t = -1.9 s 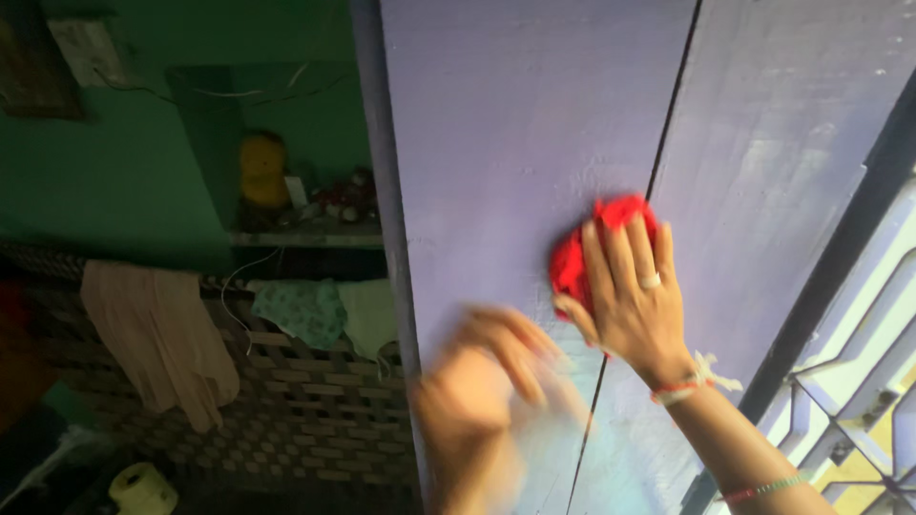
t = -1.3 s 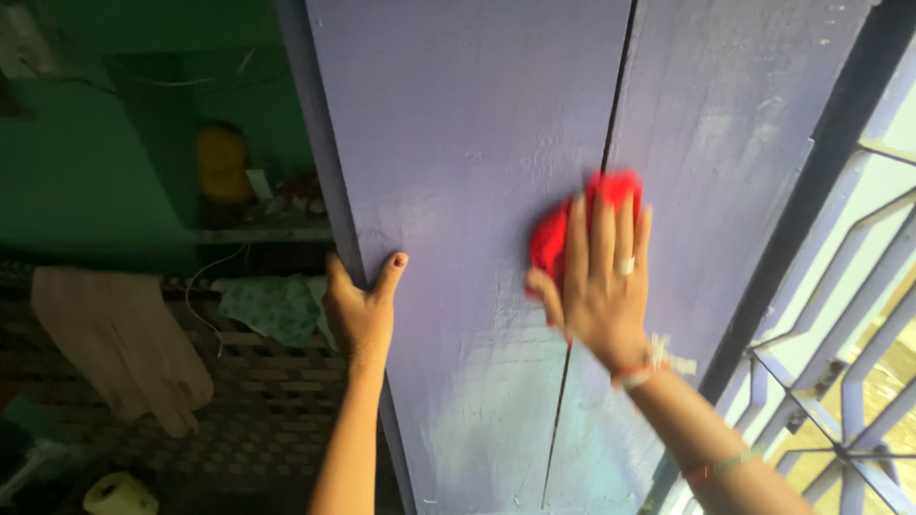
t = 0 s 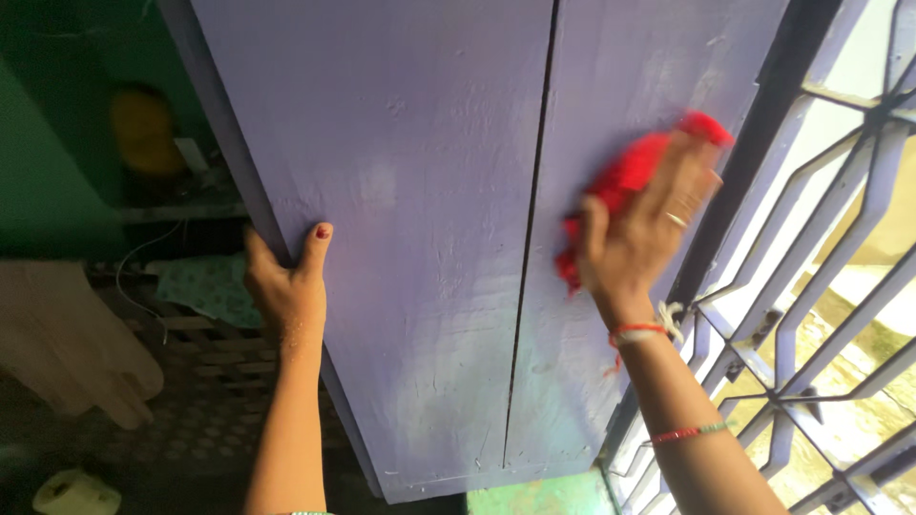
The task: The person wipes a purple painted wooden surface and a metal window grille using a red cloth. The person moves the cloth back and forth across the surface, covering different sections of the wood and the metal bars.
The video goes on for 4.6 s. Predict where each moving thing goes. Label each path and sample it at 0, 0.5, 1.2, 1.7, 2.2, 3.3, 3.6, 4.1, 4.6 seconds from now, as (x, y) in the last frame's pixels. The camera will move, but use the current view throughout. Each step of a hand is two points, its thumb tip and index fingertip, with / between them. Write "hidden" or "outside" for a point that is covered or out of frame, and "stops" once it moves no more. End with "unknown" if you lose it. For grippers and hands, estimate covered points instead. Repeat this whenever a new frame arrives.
red cloth: (634, 186) (533, 275) (617, 257) (519, 294) (496, 221) (475, 334) (508, 241) (509, 238) (417, 334)
left hand: (328, 224)/(281, 216) (334, 229)/(288, 217) (331, 229)/(284, 215) (322, 229)/(275, 220) (317, 229)/(279, 227) stops
right hand: (576, 208)/(661, 154) (501, 315)/(538, 257) (568, 277)/(628, 229) (482, 329)/(520, 274) (442, 265)/(495, 204) (462, 356)/(455, 314) (480, 259)/(502, 200) (477, 249)/(500, 188) (414, 354)/(404, 317)

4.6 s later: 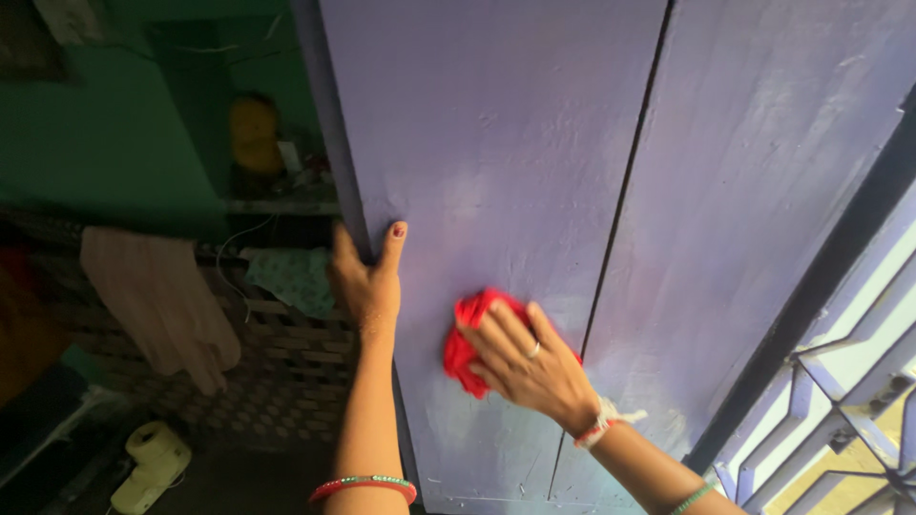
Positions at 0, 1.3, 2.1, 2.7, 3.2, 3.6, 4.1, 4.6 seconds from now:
red cloth: (484, 340) (546, 366) (583, 307) (515, 345) (409, 365) (378, 284) (396, 346) (403, 372)
left hand: (402, 225)/(370, 222) (393, 222)/(366, 221) (393, 222)/(363, 227) (378, 226)/(342, 217) (309, 292)/(381, 280) (310, 317)/(379, 309) (326, 346)/(379, 324) (305, 366)/(375, 348)
right hand: (477, 359)/(473, 321) (531, 374)/(540, 332) (538, 327)/(600, 277) (481, 366)/(511, 320) (382, 379)/(358, 343) (347, 296)/(354, 250) (375, 355)/(381, 320) (376, 363)/(409, 339)

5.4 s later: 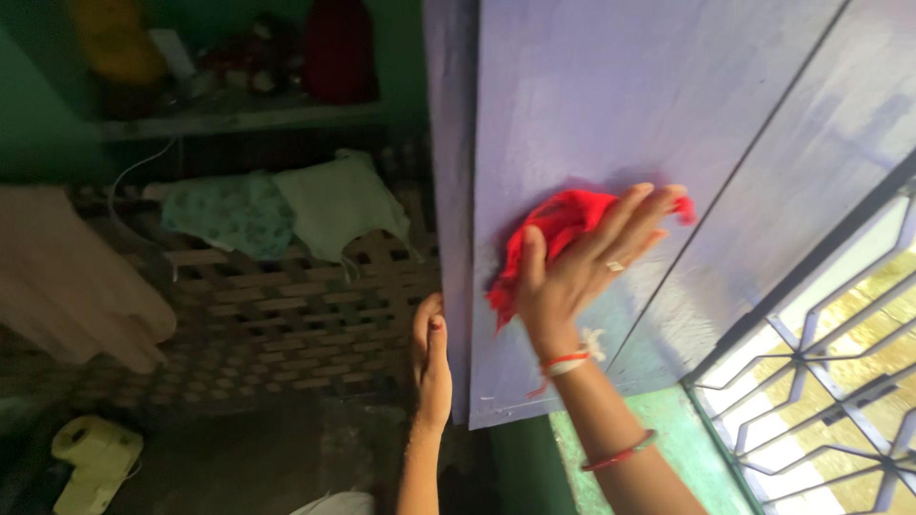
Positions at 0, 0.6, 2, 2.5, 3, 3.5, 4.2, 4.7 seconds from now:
red cloth: (572, 236) (612, 283) (683, 308) (719, 286) (695, 272) (638, 341) (676, 317) (624, 363)
left hand: (436, 321)/(443, 300) (487, 324)/(459, 304) (492, 320)/(442, 296) (517, 329)/(446, 304) (519, 331)/(450, 303) (513, 338)/(450, 313) (500, 360)/(445, 336) (496, 366)/(444, 351)
right hand: (513, 248)/(606, 211) (594, 279)/(650, 258) (686, 286)/(739, 287) (728, 270)/(781, 264) (684, 267)/(748, 259) (658, 324)/(683, 327) (696, 307)/(719, 311) (644, 349)/(627, 337)

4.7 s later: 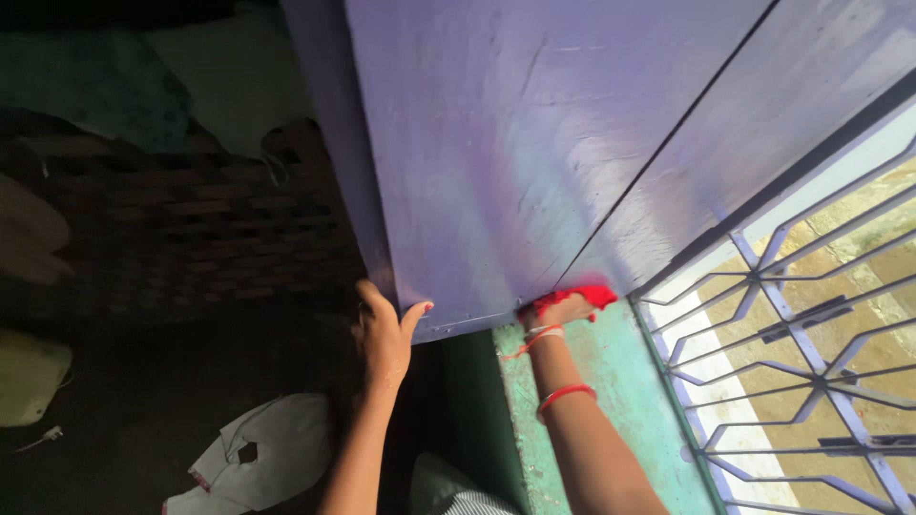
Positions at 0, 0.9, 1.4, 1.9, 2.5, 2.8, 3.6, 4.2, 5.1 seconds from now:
red cloth: (572, 299) (439, 326) (403, 350) (343, 353) (360, 348) (377, 319) (377, 335) (388, 315) (360, 310)
left hand: (430, 302)/(372, 285) (349, 354)/(349, 337) (334, 349)/(378, 331) (344, 350)/(333, 336) (378, 328)/(374, 337) (376, 313)/(381, 318) (369, 323)/(375, 330) (389, 312)/(396, 314) (369, 300)/(377, 290)
right hand: (595, 286)/(579, 272) (449, 314)/(439, 310) (409, 321)/(378, 317) (471, 275)/(483, 249) (437, 269)/(480, 230) stops

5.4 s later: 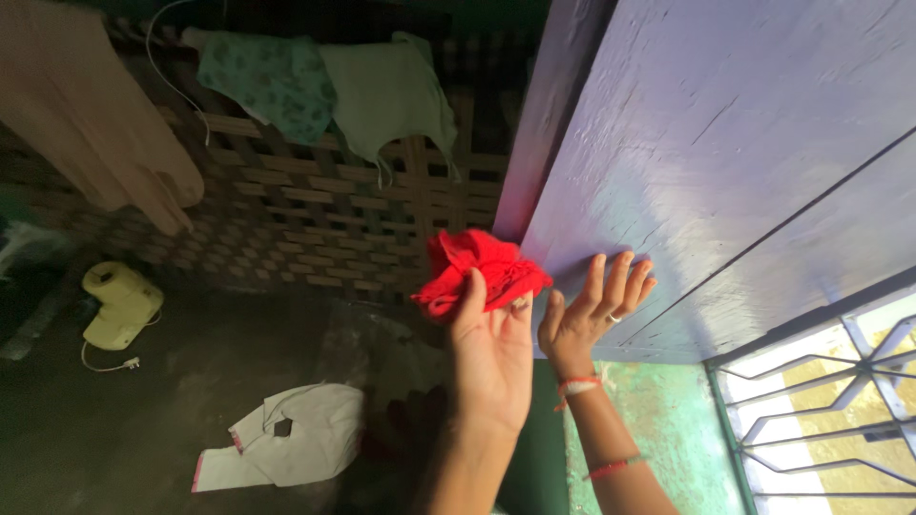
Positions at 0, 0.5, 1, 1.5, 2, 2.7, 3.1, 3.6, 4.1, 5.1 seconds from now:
red cloth: (479, 275) (502, 302) (599, 249) (569, 274) (514, 348) (519, 343) (619, 267) (554, 279) (559, 318) (743, 271)
left hand: (469, 280)/(485, 262) (467, 303)/(505, 283) (430, 310)/(448, 293) (419, 315)/(429, 301) (416, 318)/(425, 304) (426, 317)/(435, 306) (428, 318)/(436, 307) (430, 317)/(437, 307) (428, 317)/(435, 307) (437, 309)/(448, 295)
right hand: (560, 291)/(602, 256) (509, 339)/(516, 296) (551, 293)/(562, 271) (557, 305)/(542, 285) (527, 375)/(498, 359) (534, 368)/(508, 354) (568, 285)/(594, 263) (531, 309)/(539, 291) (518, 323)/(565, 308) (683, 277)/(731, 267)

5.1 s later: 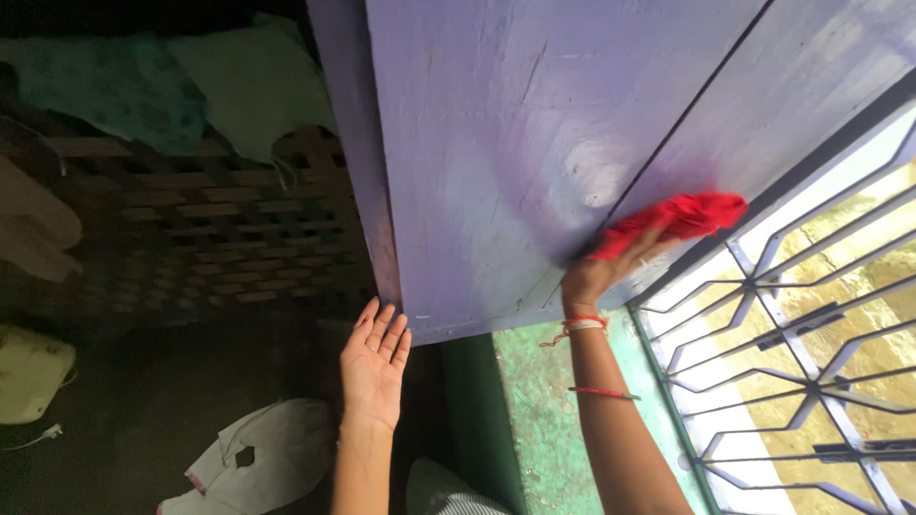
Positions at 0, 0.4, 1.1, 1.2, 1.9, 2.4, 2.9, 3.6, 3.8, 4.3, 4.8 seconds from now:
red cloth: (667, 225) (610, 287) (651, 296) (687, 277) (702, 215) (472, 257) (678, 226) (449, 235) (443, 232) (444, 318) (635, 269)
left hand: (364, 318)/(376, 300) (367, 317)/(372, 289) (370, 319)/(376, 291) (367, 320)/(374, 292) (353, 325)/(363, 297) (347, 328)/(357, 298) (320, 342)/(331, 313) (303, 355)/(314, 322) (301, 353)/(312, 320) (307, 354)/(316, 323) (329, 348)/(339, 321)
right hand: (612, 239)/(655, 222) (567, 296)/(605, 279) (639, 280)/(664, 288) (671, 262)/(682, 263) (638, 223)/(692, 207) (443, 281)/(440, 240) (633, 224)/(641, 208) (401, 271)/(388, 229) (405, 249)/(390, 210) (455, 335)/(418, 307) (579, 268)/(618, 255)

